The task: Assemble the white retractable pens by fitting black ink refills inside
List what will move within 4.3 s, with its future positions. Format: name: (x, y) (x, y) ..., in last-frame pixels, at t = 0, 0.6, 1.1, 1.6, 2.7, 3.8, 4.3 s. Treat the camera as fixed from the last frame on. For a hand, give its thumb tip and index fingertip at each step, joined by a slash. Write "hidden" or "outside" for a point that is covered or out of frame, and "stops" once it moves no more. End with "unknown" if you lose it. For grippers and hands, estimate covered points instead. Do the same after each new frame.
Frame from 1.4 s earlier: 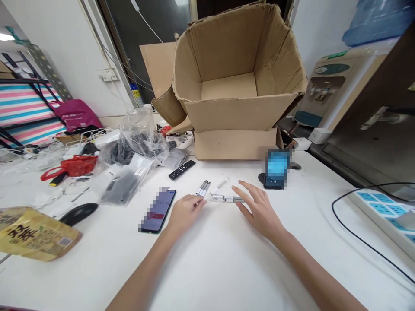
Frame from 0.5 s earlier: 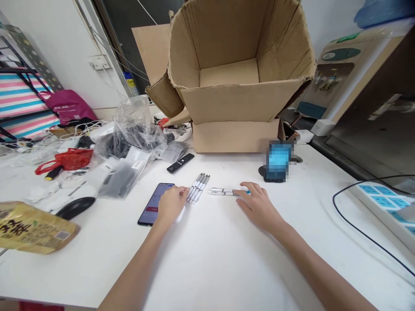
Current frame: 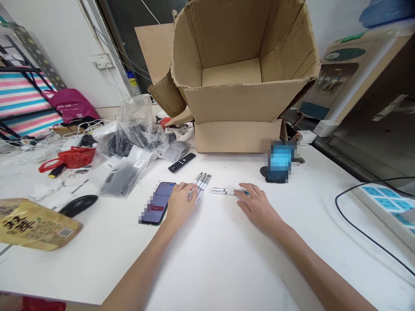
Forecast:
white retractable pen: (226, 194) (227, 197) (224, 208) (225, 213) stops
left hand: (195, 189)/(197, 188) (213, 201)/(216, 200) (220, 210)/(224, 207) (222, 216)/(219, 215) (221, 212)/(222, 210) (223, 212)/(224, 211) (222, 214)/(222, 216)
right hand: (241, 200)/(235, 195) (241, 200)/(240, 201) (231, 210)/(226, 210) (231, 213)/(231, 220) (233, 208)/(228, 205) (234, 203)/(227, 191) (232, 206)/(225, 195)

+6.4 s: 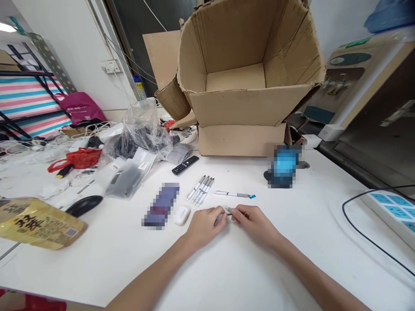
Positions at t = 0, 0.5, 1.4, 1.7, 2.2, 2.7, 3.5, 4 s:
white retractable pen: (220, 217) (210, 208) stops
black ink refill: (230, 214) (227, 207) stops
left hand: (223, 216)/(223, 220) (215, 203)/(208, 219) (213, 202)/(209, 218) stops
right hand: (232, 210)/(236, 223) (237, 205)/(238, 213) (236, 206)/(235, 211) (238, 203)/(240, 216) (238, 202)/(242, 217) (238, 203)/(240, 216) (237, 204)/(239, 214) (238, 203)/(242, 217)

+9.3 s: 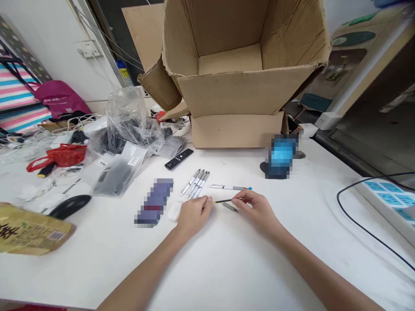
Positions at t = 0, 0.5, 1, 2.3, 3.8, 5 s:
white retractable pen: (205, 204) (205, 204) (205, 204) (223, 207) (224, 199) (190, 183)
grey pen grip tip: (230, 206) (231, 207) (240, 197) (232, 206) (234, 195) (197, 173)
left hand: (209, 198)/(205, 213) (210, 199)/(208, 213) (209, 198)/(205, 214) (222, 212)/(224, 209) (216, 204)/(222, 201) (187, 184)/(189, 184)
right hand: (233, 199)/(234, 203) (225, 215)/(224, 202) (237, 197)/(235, 196) (229, 206)/(232, 214) (239, 192)/(242, 204) (239, 194)/(239, 204)

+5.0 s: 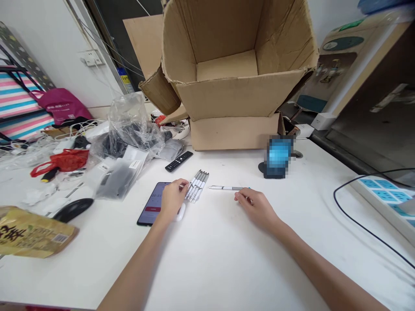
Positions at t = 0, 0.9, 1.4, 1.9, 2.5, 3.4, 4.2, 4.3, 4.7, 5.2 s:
white retractable pen: (227, 187) (226, 194) (224, 208) (225, 205) (223, 205) (214, 208) (207, 203) (208, 203) (213, 208) (205, 201)
grey pen grip tip: (237, 188) (234, 196) (230, 208) (232, 205) (232, 204) (234, 201) (236, 194) stops
black ink refill: hidden hidden hidden hidden hidden (224, 203) (221, 194) (222, 194) (226, 203) (225, 198)
left hand: (187, 186)/(189, 186) (212, 198)/(215, 191) unknown
right hand: (238, 194)/(238, 204) (240, 195)/(237, 198) (232, 211)/(227, 213) (232, 203)/(234, 210) (232, 208)/(229, 195) (238, 195)/(234, 185) (237, 198)/(237, 200) (236, 197)/(236, 200) (235, 195)/(238, 210) (235, 196)/(236, 200)

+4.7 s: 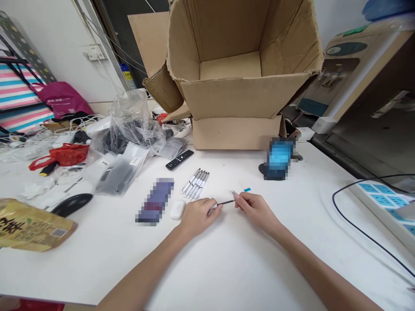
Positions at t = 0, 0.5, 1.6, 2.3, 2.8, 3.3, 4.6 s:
white retractable pen: (213, 207) (205, 200) stops
left hand: (219, 205)/(214, 212) (210, 197)/(207, 209) (209, 197)/(203, 208) stops
right hand: (236, 195)/(238, 210) (236, 195)/(236, 200) (235, 197)/(236, 204) (234, 198)/(236, 203) stops

